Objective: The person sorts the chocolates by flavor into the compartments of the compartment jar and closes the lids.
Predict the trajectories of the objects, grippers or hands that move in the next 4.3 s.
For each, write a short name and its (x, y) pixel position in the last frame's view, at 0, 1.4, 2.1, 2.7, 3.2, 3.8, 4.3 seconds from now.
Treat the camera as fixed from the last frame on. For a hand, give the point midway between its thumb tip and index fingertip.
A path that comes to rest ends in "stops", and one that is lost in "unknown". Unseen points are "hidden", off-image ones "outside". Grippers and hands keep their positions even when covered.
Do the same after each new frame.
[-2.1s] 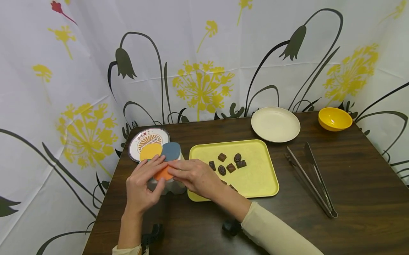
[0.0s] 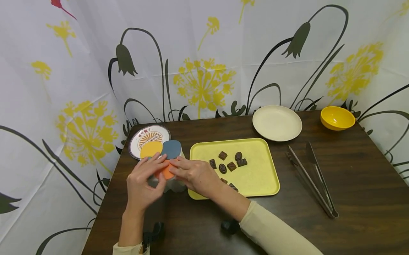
dark blue jar lid: (172, 149) (172, 149) (170, 150) (170, 152) (170, 154) (169, 161) (168, 165)
right hand: (165, 174) (166, 172) (169, 158) (170, 157) (169, 158) (166, 160) (165, 163)

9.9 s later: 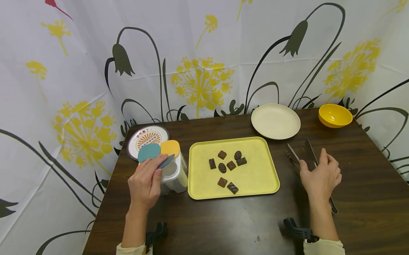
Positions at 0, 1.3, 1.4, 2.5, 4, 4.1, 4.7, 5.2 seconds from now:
metal tongs: (314, 174) (315, 175) (315, 174) (269, 169) (262, 163) (258, 162) (222, 167) (200, 168)
dark rectangular chocolate: (242, 161) (242, 161) (242, 161) (242, 161) (236, 156) (232, 155) (197, 162) (172, 165)
right hand: (302, 153) (300, 164) (301, 163) (261, 169) (255, 165) (252, 165) (220, 169) (197, 170)

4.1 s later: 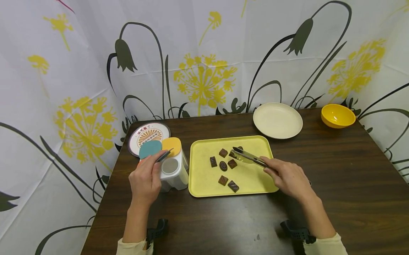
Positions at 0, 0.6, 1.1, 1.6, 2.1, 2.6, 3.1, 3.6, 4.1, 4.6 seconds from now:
metal tongs: (260, 161) (224, 165) (202, 166) (200, 167) (205, 167) (243, 168) (263, 184) stops
dark rectangular chocolate: (234, 154) (198, 159) (174, 163) hidden hidden hidden hidden hidden hidden hidden
right hand: (253, 164) (222, 167) (199, 168) (196, 168) (202, 168) (235, 169) (256, 187) (253, 188) (253, 187) (255, 185)

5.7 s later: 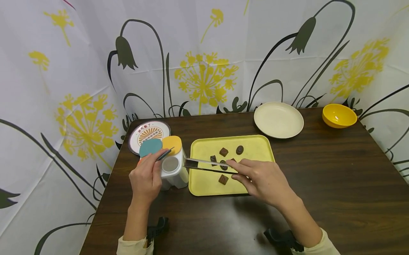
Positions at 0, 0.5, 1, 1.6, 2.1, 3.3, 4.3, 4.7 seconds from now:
metal tongs: (222, 168) (205, 166) (200, 167) (201, 167) (208, 168) (231, 164) stops
dark ridged rectangular chocolate: (192, 164) (173, 162) (170, 163) hidden hidden hidden hidden hidden
right hand: (221, 170) (204, 168) (200, 168) (200, 169) (207, 169) (225, 164) stops

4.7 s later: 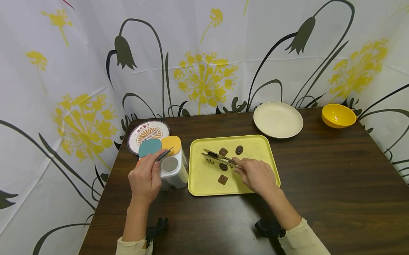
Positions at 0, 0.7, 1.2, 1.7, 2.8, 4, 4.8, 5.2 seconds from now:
metal tongs: (231, 162) (221, 158) (204, 164) (197, 166) (209, 172) (285, 165) (312, 176) (313, 177)
dark rectangular chocolate: (212, 155) (196, 149) (178, 157) (172, 160) hidden hidden hidden hidden
right hand: (226, 166) (218, 160) (205, 167) (199, 168) (209, 173) (276, 164) (300, 170) (301, 171)

